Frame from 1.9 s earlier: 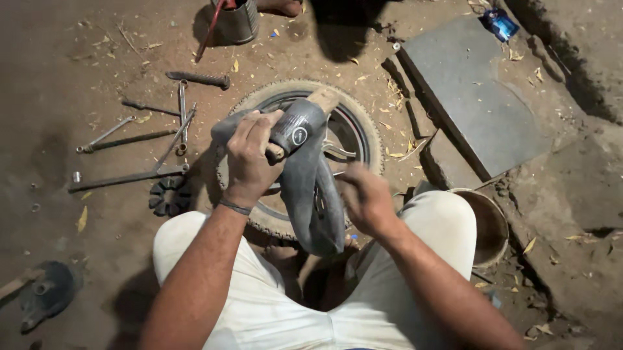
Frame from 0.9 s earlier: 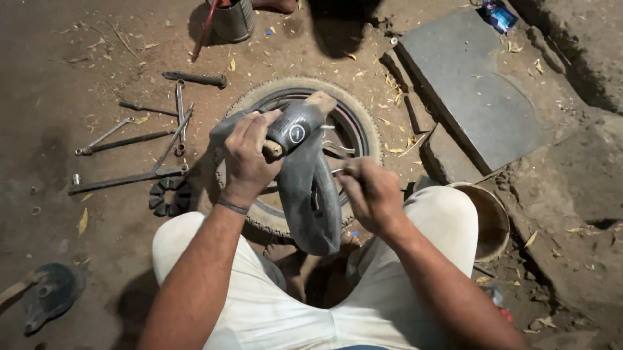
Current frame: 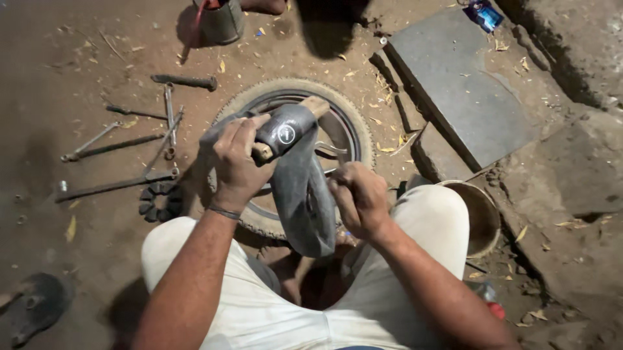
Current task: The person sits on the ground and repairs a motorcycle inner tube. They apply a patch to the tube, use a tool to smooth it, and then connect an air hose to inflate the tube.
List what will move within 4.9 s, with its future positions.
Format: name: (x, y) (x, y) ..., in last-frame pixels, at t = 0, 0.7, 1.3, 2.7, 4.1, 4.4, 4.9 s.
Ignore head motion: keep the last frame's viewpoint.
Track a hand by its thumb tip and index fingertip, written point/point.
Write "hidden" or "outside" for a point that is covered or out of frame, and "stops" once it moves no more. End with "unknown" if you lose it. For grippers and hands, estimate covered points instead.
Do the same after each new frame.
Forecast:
short wooden stick: (289, 128) (290, 132) (290, 133) (288, 133) (277, 128) (282, 129) (287, 126)
flat metal tool with dark handle: (337, 172) (307, 165) (301, 161) (314, 166) (307, 164) (306, 157) (348, 183)
left hand: (273, 146)/(265, 118) (273, 147)/(268, 120) (272, 148)/(264, 126) (281, 149)/(261, 132) (259, 143)/(253, 120) (265, 143)/(261, 121) (268, 142)/(264, 115)

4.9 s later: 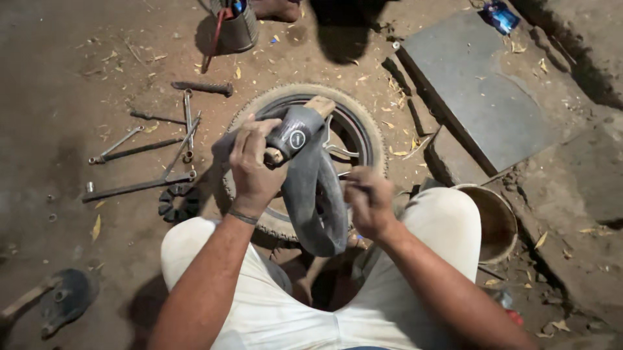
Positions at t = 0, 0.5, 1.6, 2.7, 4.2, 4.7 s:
flat metal tool with dark handle: (358, 185) (374, 178) (360, 178) (353, 174) (358, 169) (361, 178)
left hand: (281, 145)/(277, 119) (285, 149)/(273, 110) (295, 155)/(280, 126) (303, 152)/(283, 125) (286, 147)/(287, 126) (290, 151)/(289, 128)

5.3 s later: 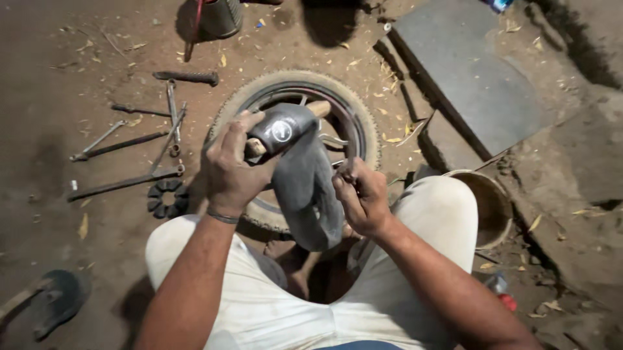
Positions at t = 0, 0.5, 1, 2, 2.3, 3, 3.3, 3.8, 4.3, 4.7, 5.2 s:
grey rubber inner tube: (297, 170) (297, 173) (296, 182) (305, 182) (292, 183) (285, 182) (281, 169) (279, 165) stops
short wooden stick: (288, 127) (289, 130) (301, 140) (337, 144) (329, 156) hidden hidden hidden hidden hidden hidden
flat metal tool with dark handle: (345, 169) (317, 145) (339, 119) (387, 119) (362, 117) (484, 204) (486, 85) (281, 155) (274, 152) stops
left hand: (277, 146)/(260, 114) (279, 148)/(268, 116) (301, 164)/(289, 125) (267, 145)/(298, 145) (280, 146)/(294, 152) (267, 140)/(269, 144) (258, 132)/(254, 138) (260, 137)/(265, 126) (256, 139)/(258, 130) (261, 141)/(260, 140) (259, 140)/(261, 135)
right hand: (328, 176)/(335, 178) (335, 175)/(337, 166) (342, 135)/(332, 141) (363, 142)/(368, 137) (347, 153)/(361, 148) (487, 210)/(492, 215) (467, 131)/(469, 131) (308, 186)/(298, 167) (297, 188)/(287, 167) (292, 191)/(283, 165) (292, 191)/(287, 165)

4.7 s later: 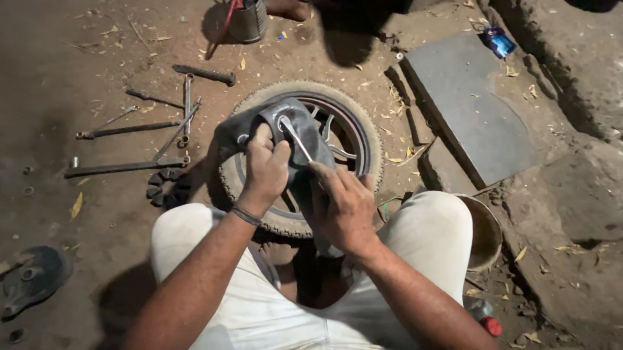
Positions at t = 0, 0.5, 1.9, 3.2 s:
left hand: (285, 143)/(285, 142) (285, 142)/(287, 137) (285, 144)/(285, 143) (289, 127)/(283, 130)
right hand: (314, 193)/(312, 167) (315, 192)/(316, 166) (308, 205)/(310, 170) (313, 184)/(312, 164)

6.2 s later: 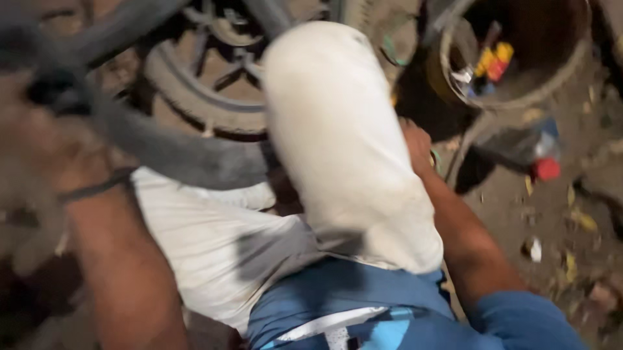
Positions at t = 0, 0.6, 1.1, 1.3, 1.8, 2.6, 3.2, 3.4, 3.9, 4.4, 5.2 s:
grey rubber inner tube: (131, 131) (117, 100) (140, 48) outside outside (81, 8) (85, 17) (93, 19) (98, 22) (92, 19) (90, 17)
left hand: (35, 77)/(23, 60) (14, 35)/outside (53, 39)/outside (211, 92)/outside (229, 46)/outside (152, 5)/outside (150, 8)/(157, 2) (162, 10)/(163, 6) (167, 11)/(157, 6) (161, 9)/(152, 4) (161, 16)/(157, 3)
right hand: (387, 130)/(391, 123) outside (192, 62)/(161, 45) outside outside outside (188, 4)/outside (190, 18)/outside (177, 19)/outside outside (177, 1)/(204, 10)

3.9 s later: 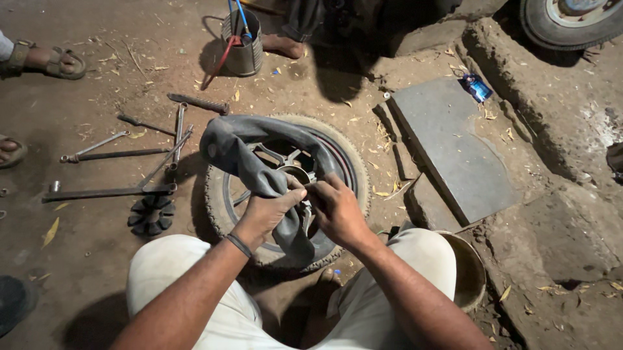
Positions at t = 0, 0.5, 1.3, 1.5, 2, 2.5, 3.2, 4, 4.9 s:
right hand: (312, 199)/(310, 187) (314, 190)/(317, 183) (309, 190)/(315, 198) stops

